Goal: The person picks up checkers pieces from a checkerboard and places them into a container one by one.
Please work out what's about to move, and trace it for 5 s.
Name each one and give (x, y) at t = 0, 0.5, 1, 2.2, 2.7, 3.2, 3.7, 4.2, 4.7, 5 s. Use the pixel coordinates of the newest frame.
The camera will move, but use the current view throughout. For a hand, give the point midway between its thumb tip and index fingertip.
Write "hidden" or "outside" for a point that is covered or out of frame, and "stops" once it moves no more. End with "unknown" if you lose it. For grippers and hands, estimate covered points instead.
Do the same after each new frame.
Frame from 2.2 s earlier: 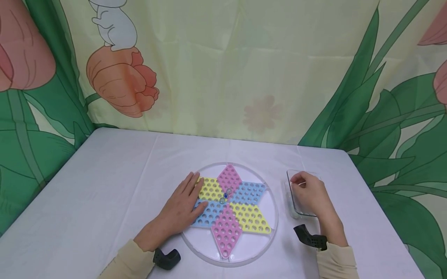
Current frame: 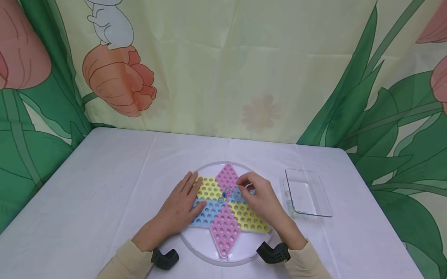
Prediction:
clear glass marble: (228, 190) (228, 190) (228, 190) (227, 190) (233, 185) (242, 179) (257, 173) (267, 169) (277, 168) (284, 167)
right hand: (241, 187) (232, 191) (230, 192) (229, 190) (234, 186) (243, 181) (259, 173) (269, 169) (281, 166) (288, 165)

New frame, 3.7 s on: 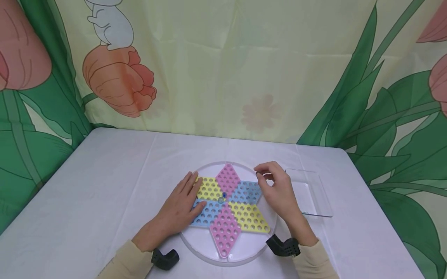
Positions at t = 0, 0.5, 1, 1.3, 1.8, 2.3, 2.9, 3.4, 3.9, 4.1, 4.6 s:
clear glass marble: (257, 173) (267, 170) (277, 168) (285, 167) (294, 168) (297, 171) (295, 178) (293, 184) (292, 188) (292, 189) (292, 193)
right hand: (259, 174) (269, 170) (281, 167) (288, 165) (297, 165) (300, 170) (299, 178) (296, 184) (295, 189) (295, 189) (297, 183)

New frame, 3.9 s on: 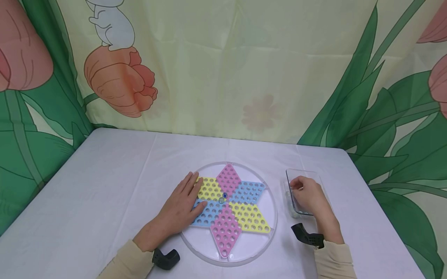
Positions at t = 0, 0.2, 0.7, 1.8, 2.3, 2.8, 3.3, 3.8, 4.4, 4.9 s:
right hand: (296, 189) (296, 189) (297, 183) (285, 171) (275, 174) (264, 177) (253, 182) (236, 190) (227, 196) (225, 196)

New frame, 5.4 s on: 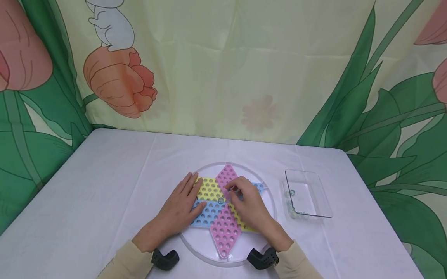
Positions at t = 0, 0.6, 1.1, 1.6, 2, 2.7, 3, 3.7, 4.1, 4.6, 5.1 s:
dark blue glass marble: (228, 191) (243, 181) (256, 176) (270, 171) (279, 169) (286, 172) (288, 174) (293, 179) (292, 184) (292, 188) (291, 188)
right hand: (230, 192) (244, 182) (257, 176) (273, 170) (282, 168) (289, 171) (291, 173) (296, 177) (294, 182) (292, 187) (292, 186)

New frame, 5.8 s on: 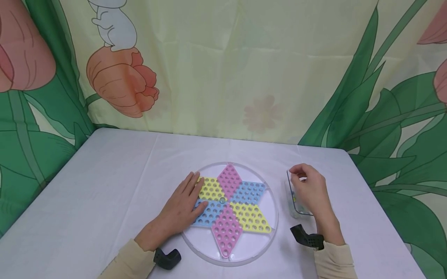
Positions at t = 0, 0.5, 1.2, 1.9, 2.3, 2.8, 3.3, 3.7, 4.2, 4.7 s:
right hand: (295, 173) (289, 172) (275, 174) (250, 185) (237, 193) (230, 199) (227, 202) stops

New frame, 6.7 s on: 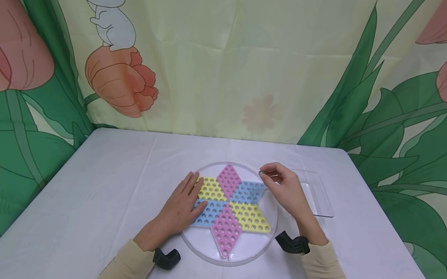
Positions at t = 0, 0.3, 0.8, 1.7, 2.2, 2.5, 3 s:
pale green glass marble: (261, 173) (273, 170) (285, 171) (294, 182) (293, 187) (294, 190) (294, 192)
right hand: (264, 173) (276, 170) (289, 169) (297, 181) (296, 188) (296, 191) (296, 192)

